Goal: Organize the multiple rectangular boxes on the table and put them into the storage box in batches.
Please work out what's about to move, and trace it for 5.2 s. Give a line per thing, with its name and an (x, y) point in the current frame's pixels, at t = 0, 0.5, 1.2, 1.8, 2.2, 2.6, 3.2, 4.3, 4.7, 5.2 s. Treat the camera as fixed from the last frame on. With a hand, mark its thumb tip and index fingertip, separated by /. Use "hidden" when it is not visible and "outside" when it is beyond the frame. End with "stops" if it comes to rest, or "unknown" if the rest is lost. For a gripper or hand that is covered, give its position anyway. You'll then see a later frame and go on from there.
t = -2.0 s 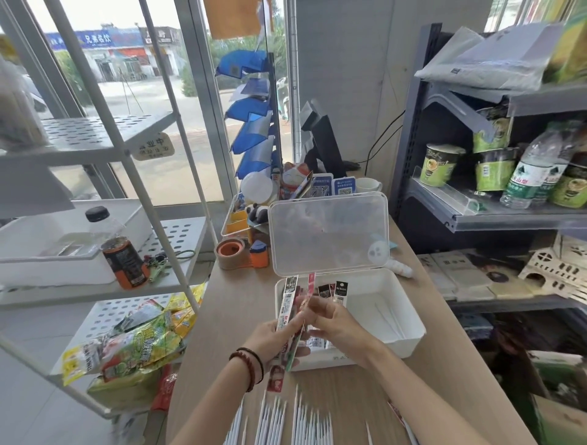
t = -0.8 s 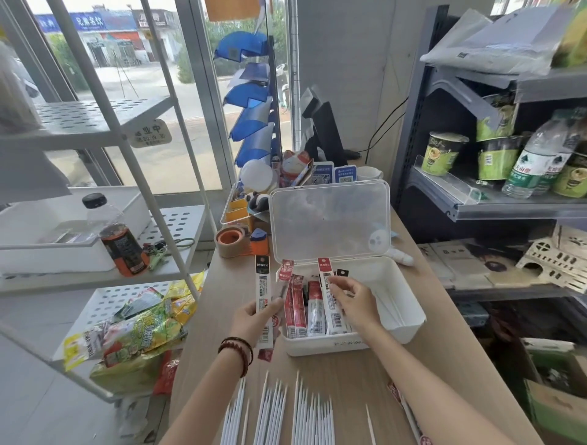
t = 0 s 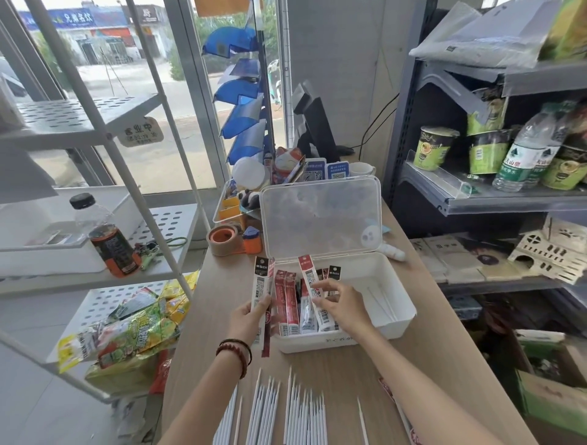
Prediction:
white refill packet with red top: (316, 294) (322, 287) (333, 298) (332, 298) (332, 297) (332, 297) (332, 297) (332, 297) hidden hidden
white refill packet with black top: (259, 295) (255, 298) (284, 290) (314, 291) (289, 283) (296, 286) (287, 288) (250, 287) (271, 289) (320, 286)
red refill packet: (269, 308) (263, 313) (295, 304) (327, 305) (347, 291) (341, 289) (331, 292) (284, 304) (292, 303) (292, 303)
left hand: (271, 298)/(278, 302) (267, 303)/(272, 307) (294, 299)/(299, 299) (328, 298)/(332, 296) (297, 285)/(303, 290) (296, 285)/(301, 285) (288, 283)/(291, 284) (253, 286)/(253, 286) (273, 285)/(268, 279) (318, 290)/(313, 287)
right hand: (312, 298)/(312, 285) (321, 285)/(319, 274) (329, 301)/(334, 288) (331, 283)/(332, 282) (341, 267)/(342, 273) (337, 276)/(346, 265) (327, 278)/(335, 273) (279, 304)/(284, 288) (279, 269)/(279, 270) (323, 283)/(323, 272)

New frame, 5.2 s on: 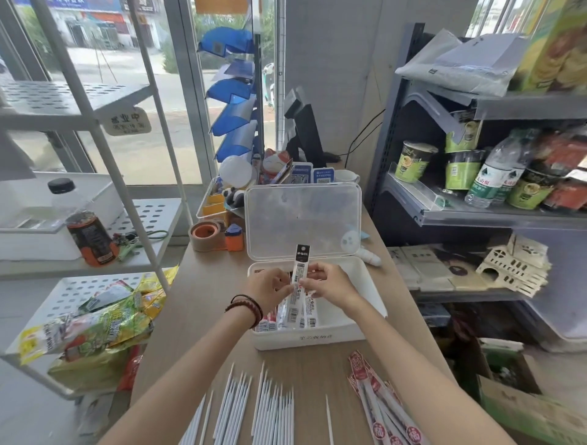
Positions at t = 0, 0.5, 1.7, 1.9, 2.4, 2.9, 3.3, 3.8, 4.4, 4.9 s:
white refill packet with black top: (297, 284) (306, 296) stops
bunch of red refill packets: (383, 406) (383, 406) (409, 432) (403, 429) (404, 406) (377, 402) (335, 367) (262, 295) (208, 296) (197, 299)
red refill packet: hidden hidden hidden hidden hidden hidden (348, 382) (288, 292) (262, 296) (259, 300)
left hand: (295, 288)/(291, 285) (269, 281)/(270, 281) (384, 423)/(372, 397) (391, 432)/(373, 398) (381, 420)/(365, 397) (364, 397)/(355, 402) (344, 361)/(338, 365) (274, 288)/(268, 290) (236, 287)/(228, 292) (229, 284)/(223, 290)
right hand: (300, 282)/(301, 271) (305, 295)/(317, 285) (406, 433)/(407, 431) (407, 436)/(403, 429) (436, 444)/(435, 434) (399, 411)/(401, 407) (344, 368)/(346, 361) (287, 288)/(292, 282) (264, 297)/(269, 290) (246, 288)/(252, 287)

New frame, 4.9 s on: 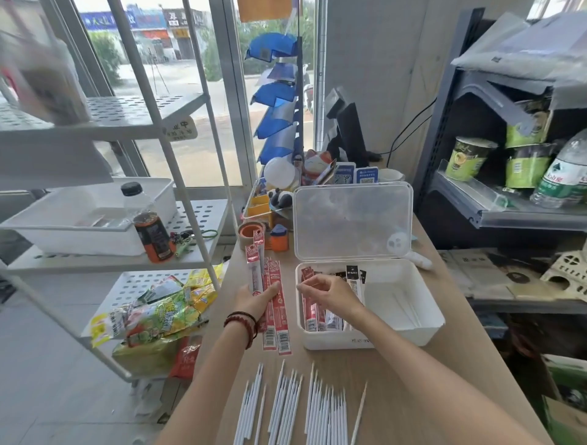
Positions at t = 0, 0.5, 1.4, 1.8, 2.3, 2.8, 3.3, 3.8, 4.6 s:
bunch of red refill packets: (267, 295) (275, 277) (274, 292) (275, 286) (277, 278) (271, 300) (266, 298) (277, 304) (255, 322)
red refill packet: hidden (292, 286) (310, 297) (310, 309) hidden hidden hidden hidden hidden
red refill packet: hidden hidden hidden (284, 297) (291, 292) (311, 294) (309, 300) hidden hidden
red refill packet: hidden hidden hidden hidden hidden hidden hidden (297, 281) (317, 282)
left hand: (280, 282)/(274, 288) (287, 266)/(282, 274) (281, 286)/(282, 290) (285, 276)/(283, 277) (286, 273)/(284, 277) (277, 294)/(274, 299) (274, 291)/(264, 292) (292, 294)/(287, 294) (266, 314)/(264, 314)
right hand: (298, 287)/(301, 287) (293, 286)/(299, 275) (309, 300)/(312, 295) (289, 287)/(292, 286) (292, 287)/(299, 277) (314, 290)/(316, 282) (296, 289)/(300, 287) (282, 268)/(293, 262) (316, 280)/(310, 272)

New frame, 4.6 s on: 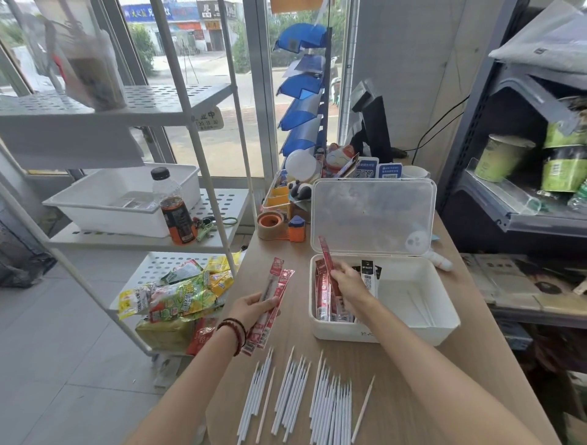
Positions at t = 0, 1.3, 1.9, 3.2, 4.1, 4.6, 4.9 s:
bunch of red refill packets: (268, 307) (281, 290) (300, 290) (281, 300) (310, 289) (302, 292) (293, 296)
red refill packet: (331, 273) (322, 294) hidden hidden hidden hidden hidden
red refill packet: hidden hidden (310, 280) (324, 284) hidden hidden hidden
red refill packet: hidden hidden hidden hidden (319, 284) (337, 277) (321, 285)
left hand: (279, 300)/(277, 300) (286, 279)/(289, 268) (308, 279)/(308, 274) (285, 294)/(275, 290) (320, 283)/(308, 278) (307, 280)/(303, 280) (297, 280)/(292, 277)
right hand: (330, 272)/(324, 264) (311, 270)/(315, 266) (308, 268)/(314, 275) (321, 285)/(327, 272) (322, 283)/(325, 279) (337, 275)/(343, 273) (320, 282)/(326, 276)

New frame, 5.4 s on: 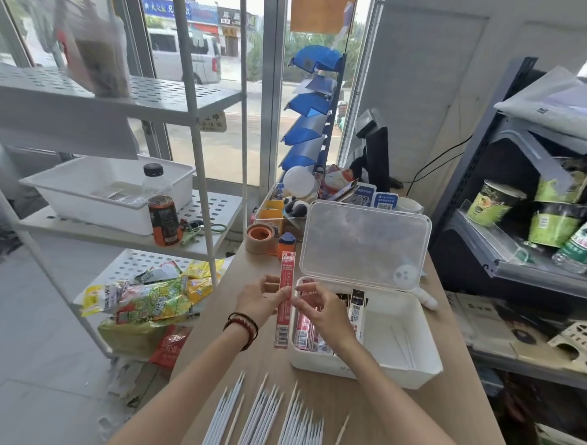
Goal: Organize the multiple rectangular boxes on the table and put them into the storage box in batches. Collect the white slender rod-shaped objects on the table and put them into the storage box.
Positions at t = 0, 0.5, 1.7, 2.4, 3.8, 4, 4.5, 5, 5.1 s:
bunch of red refill packets: (285, 299) (292, 307) (304, 307) stops
bundle of thin white rods: (271, 416) (271, 416) (271, 416) (271, 416) (289, 444) (295, 444) outside (303, 431) (303, 429)
left hand: (290, 287)/(282, 281) (297, 291)/(290, 287) (261, 317)/(263, 308) (275, 330)/(277, 322) outside/(261, 401) outside/(269, 401) outside/(293, 396) outside/(292, 405) (293, 443)/(290, 419)
right hand: (290, 298)/(295, 290) (295, 312)/(302, 300) (305, 306)/(304, 290) (301, 312)/(304, 294) outside/(325, 444) outside/(325, 444) outside stops

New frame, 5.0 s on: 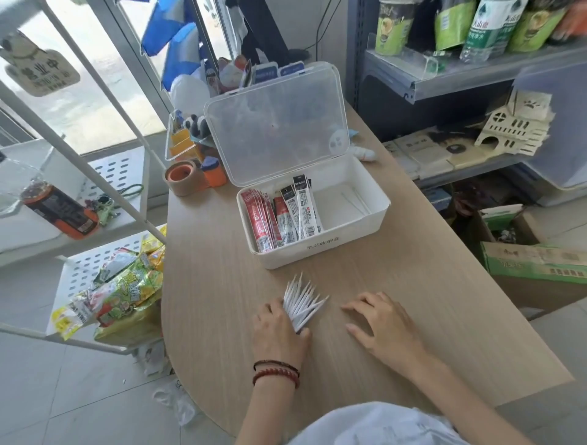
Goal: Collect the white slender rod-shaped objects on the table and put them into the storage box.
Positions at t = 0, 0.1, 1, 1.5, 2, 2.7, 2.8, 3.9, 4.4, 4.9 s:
bundle of thin white rods: (295, 310) (295, 309) (288, 304) (292, 277) (296, 193) (292, 184) (292, 187) (307, 191) (293, 192) (283, 191)
single thin white rod: hidden hidden hidden hidden (317, 208) (340, 206) (341, 207) hidden hidden hidden
single thin white rod: hidden hidden hidden hidden hidden hidden hidden (323, 192) (337, 171) (335, 195)
left hand: (301, 322)/(282, 298) (294, 323)/(284, 308) (270, 313)/(279, 301) (303, 273)/(306, 281) (310, 191)/(313, 196) (305, 178)/(309, 180) (305, 181)/(310, 183) (323, 185)/(326, 192) (305, 186)/(307, 184) (299, 180)/(301, 181)
right hand: (345, 324)/(340, 304) (345, 323)/(340, 305) (346, 317)/(340, 304) (321, 300)/(321, 294) (315, 214)/(318, 214) (335, 209)/(336, 208) (337, 212)/(336, 211) (319, 184)/(322, 188) (339, 167)/(339, 175) (331, 192)/(335, 199)

